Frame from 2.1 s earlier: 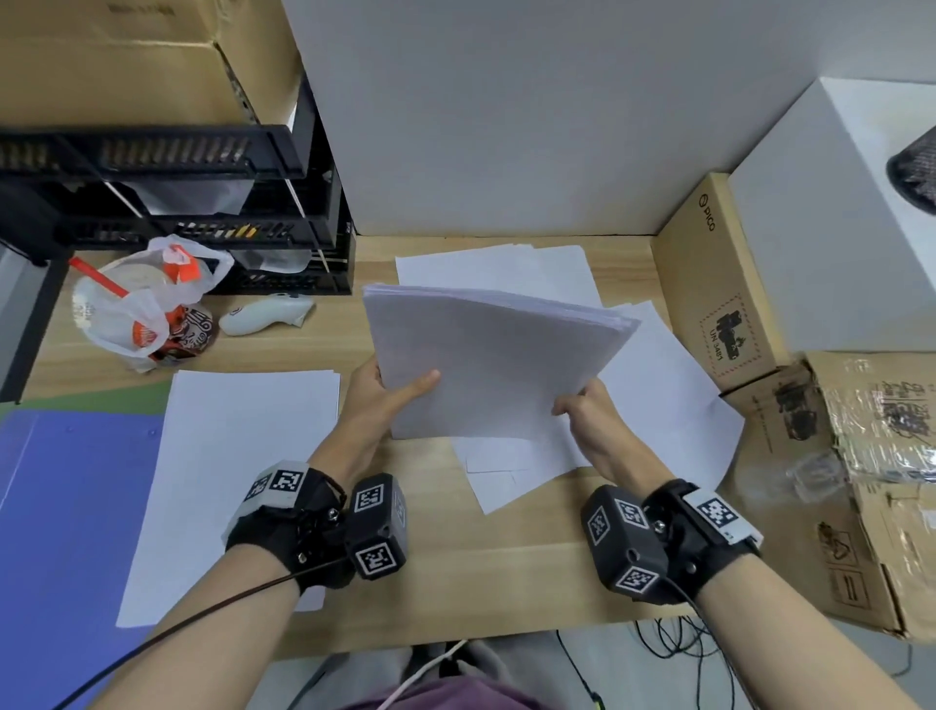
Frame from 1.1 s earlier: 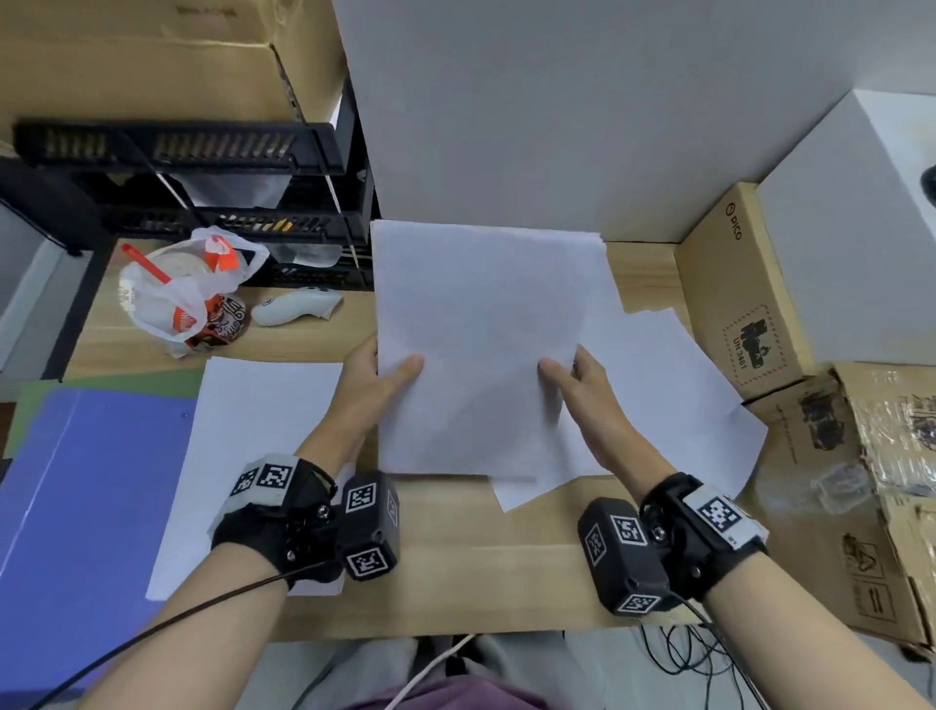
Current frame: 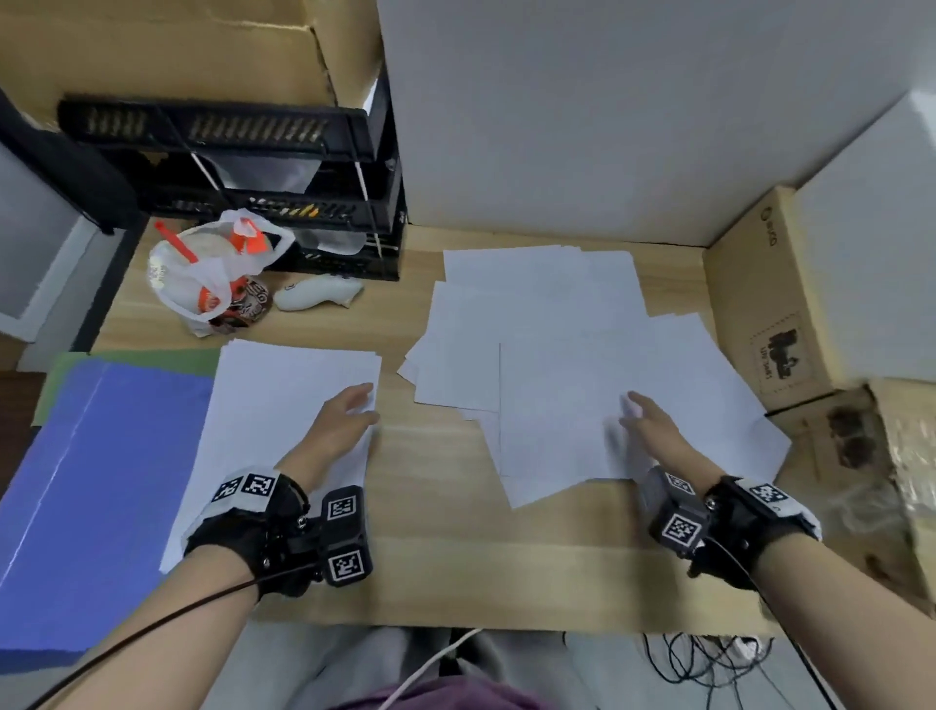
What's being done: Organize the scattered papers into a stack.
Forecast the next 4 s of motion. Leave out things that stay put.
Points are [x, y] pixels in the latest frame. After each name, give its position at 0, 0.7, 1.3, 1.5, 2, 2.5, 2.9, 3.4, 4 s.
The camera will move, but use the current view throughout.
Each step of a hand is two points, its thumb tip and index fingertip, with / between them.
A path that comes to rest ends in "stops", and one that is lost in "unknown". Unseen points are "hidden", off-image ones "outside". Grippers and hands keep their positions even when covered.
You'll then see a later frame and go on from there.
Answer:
bunch of loose white sheets: [600, 398] [557, 407] [539, 409] [545, 410] [556, 423] [549, 423] [552, 400] [547, 413] [566, 422]
left hand: [374, 412]/[372, 385] [471, 425]/[460, 386] [488, 420]/[483, 356] [511, 406]/[509, 342] [527, 421]/[520, 367] [492, 382]/[509, 367] [507, 372]/[520, 323] [513, 391]/[543, 333] [550, 393]/[556, 363]
right hand: [621, 421]/[624, 397] [654, 431]/[674, 414] [646, 422]/[674, 416] [640, 449]/[649, 444] [667, 481]/[654, 466] [653, 458]/[647, 461] [638, 459]/[628, 446] [640, 476]/[622, 466] [670, 480]/[657, 472]

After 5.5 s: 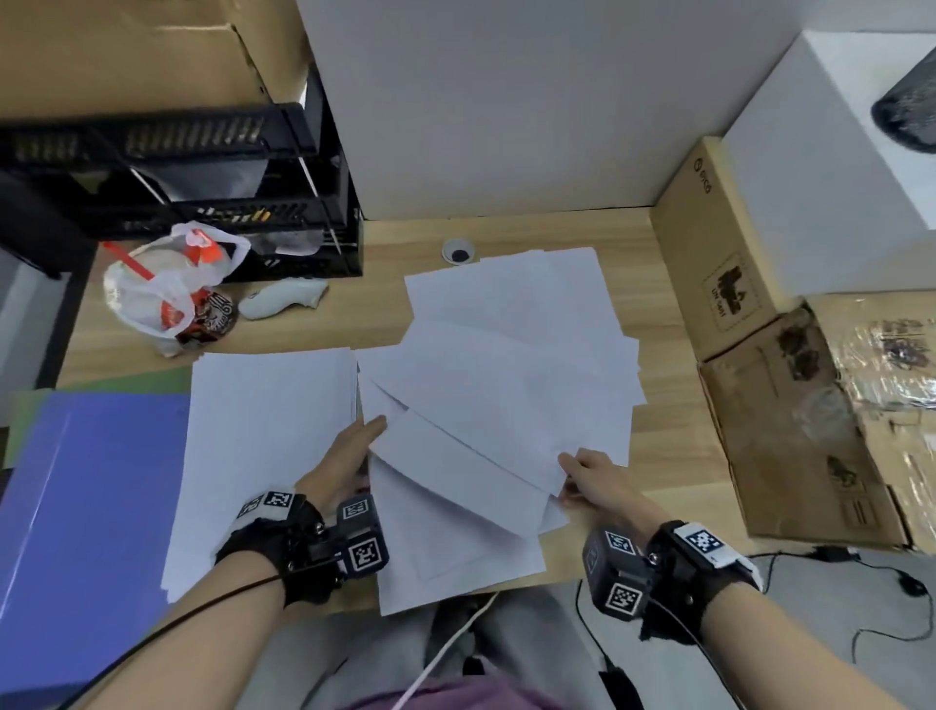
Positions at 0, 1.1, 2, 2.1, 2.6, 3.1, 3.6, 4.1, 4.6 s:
bunch of loose white sheets: [475, 425] [457, 394] [476, 331] [474, 331] [473, 334] [466, 328] [476, 344] [308, 476] [267, 452]
left hand: [394, 415]/[401, 422] [411, 416]/[402, 381] [426, 333]/[416, 296] [417, 337]/[411, 297] [429, 332]/[420, 302] [418, 332]/[410, 296] [398, 327]/[404, 309] [240, 455]/[251, 442] [293, 429]/[284, 395]
right hand: [562, 455]/[569, 476] [551, 430]/[572, 426] [534, 343]/[535, 304] [552, 346]/[546, 312] [536, 330]/[538, 307] [531, 329]/[529, 306] [554, 341]/[549, 355] [391, 459]/[405, 452] [516, 400]/[504, 393]

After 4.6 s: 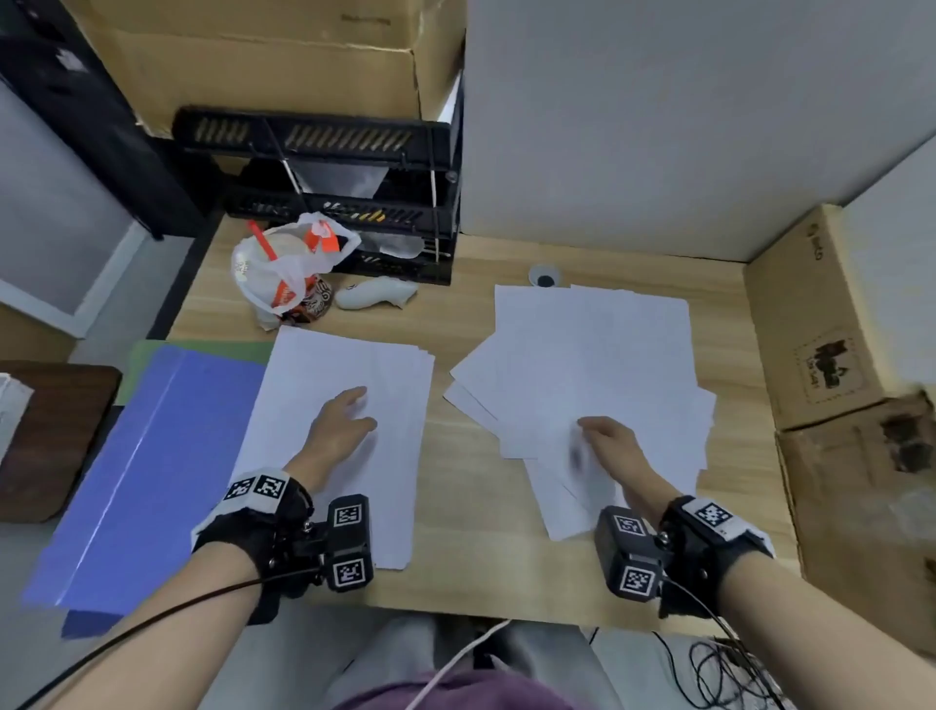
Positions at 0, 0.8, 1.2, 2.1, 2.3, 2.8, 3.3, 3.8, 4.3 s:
fanned bunch of white sheets: [585, 392] [622, 416] [594, 411] [601, 421] [601, 414] [607, 381] [595, 455] [591, 466] [601, 464]
left hand: [372, 419]/[366, 385] [521, 424]/[544, 408] [485, 425]/[492, 421] [505, 422]/[509, 418] [517, 404]/[522, 387] [491, 369]/[491, 364] [509, 419]/[505, 405] [518, 434]/[506, 421] [539, 438]/[532, 425]
right hand: [586, 434]/[574, 424] [702, 449]/[716, 461] [623, 400]/[645, 385] [638, 434]/[649, 460] [633, 425]/[655, 431] [653, 384]/[655, 396] [636, 454]/[623, 442] [627, 453]/[647, 440] [608, 455]/[641, 456]

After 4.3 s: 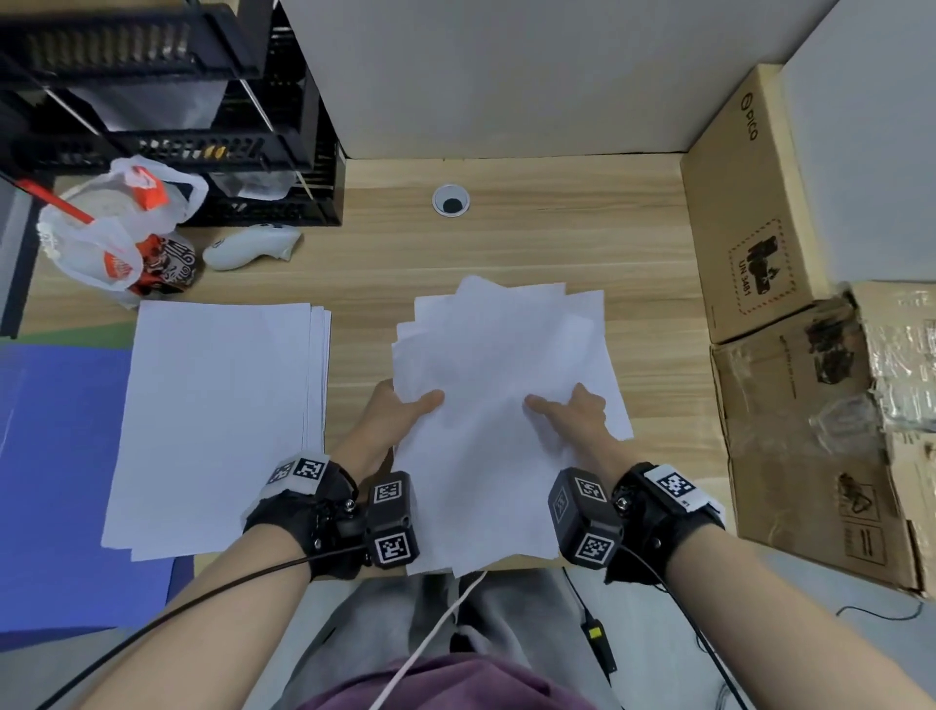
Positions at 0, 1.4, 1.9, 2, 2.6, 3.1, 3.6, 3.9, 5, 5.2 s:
fanned bunch of white sheets: [497, 417] [491, 410] [458, 397] [458, 395] [472, 392] [470, 416] [471, 410] [473, 410] [484, 243] [471, 328]
left hand: [443, 392]/[438, 378] [406, 416]/[408, 397] [374, 343]/[377, 322] [385, 344]/[393, 308] [352, 352]/[343, 329] [392, 391]/[374, 366] [371, 366]/[364, 365] [329, 333]/[293, 362] [374, 212]/[360, 181] [410, 312]/[402, 275]
right hand: [527, 397]/[569, 390] [570, 416]/[568, 414] unknown

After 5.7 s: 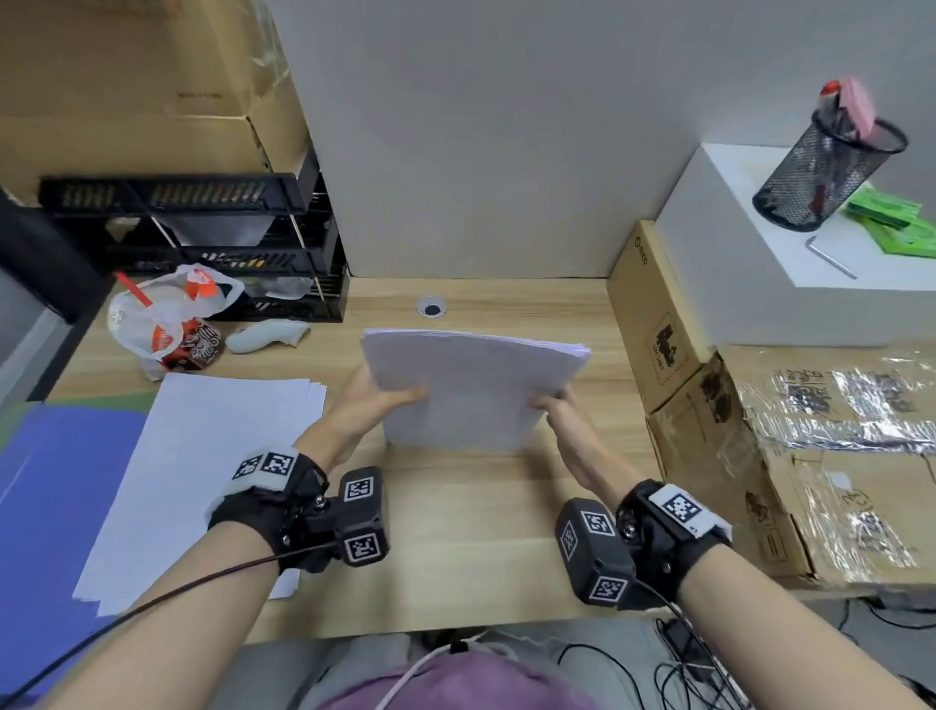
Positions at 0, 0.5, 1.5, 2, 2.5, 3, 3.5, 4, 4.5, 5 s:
stack of white paper: [205, 476] [205, 476] [237, 478] [296, 479] [330, 470] [426, 356] [436, 380] [443, 379] [472, 356] [463, 434]
left hand: [428, 387]/[421, 351] [401, 404]/[406, 372] [158, 471]/[144, 474] [223, 462]/[221, 461] [272, 446]/[272, 420] [358, 380]/[349, 341] [368, 392]/[372, 377] [374, 417]/[377, 377] [387, 348]/[382, 341] [414, 465]/[414, 459]
right hand: [533, 405]/[527, 373] [528, 407]/[516, 389] [299, 469]/[294, 474] [359, 468]/[350, 467] [376, 469]/[372, 476] [480, 385]/[470, 354] [499, 394]/[486, 365] [503, 405]/[490, 382] [524, 350]/[516, 351] [548, 439]/[542, 443]

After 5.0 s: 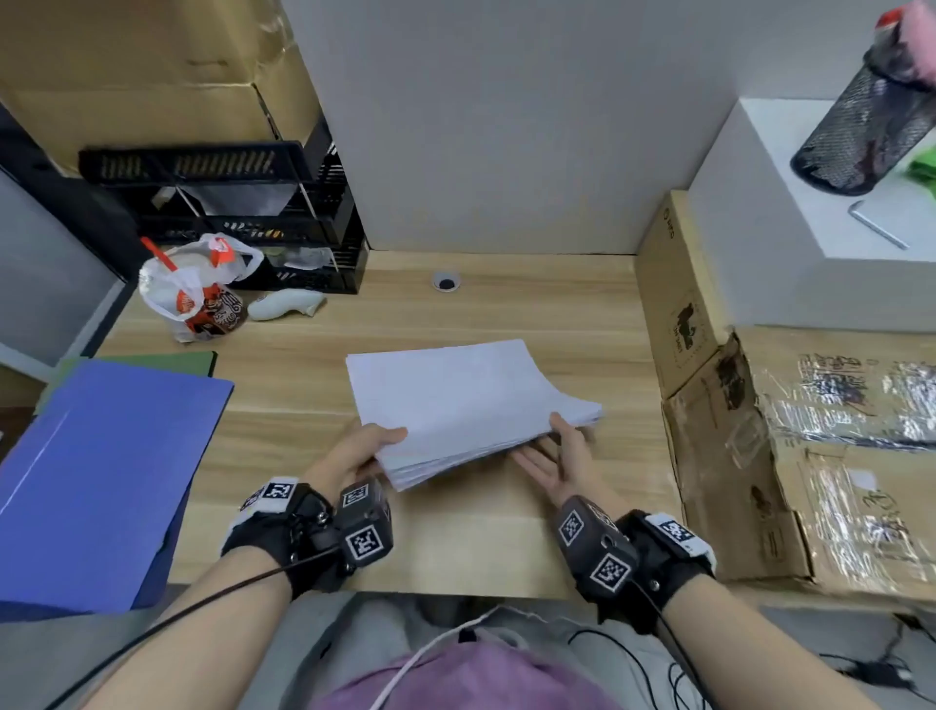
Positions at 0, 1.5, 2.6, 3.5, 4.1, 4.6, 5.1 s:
stack of white paper: [461, 407] [473, 380] [477, 346] [482, 353] [477, 362] [479, 378] [439, 381]
left hand: [406, 433]/[408, 428] [383, 402]/[387, 377] [412, 404]/[413, 376] [409, 386]/[404, 334] [401, 394]/[411, 351] [412, 415]/[421, 393] [383, 403]/[388, 385]
right hand: [544, 416]/[540, 421] [558, 383]/[557, 360] [529, 385]/[523, 361] [545, 389]/[535, 359] [545, 393]/[534, 372] [532, 406]/[523, 394] [501, 402]/[487, 404]

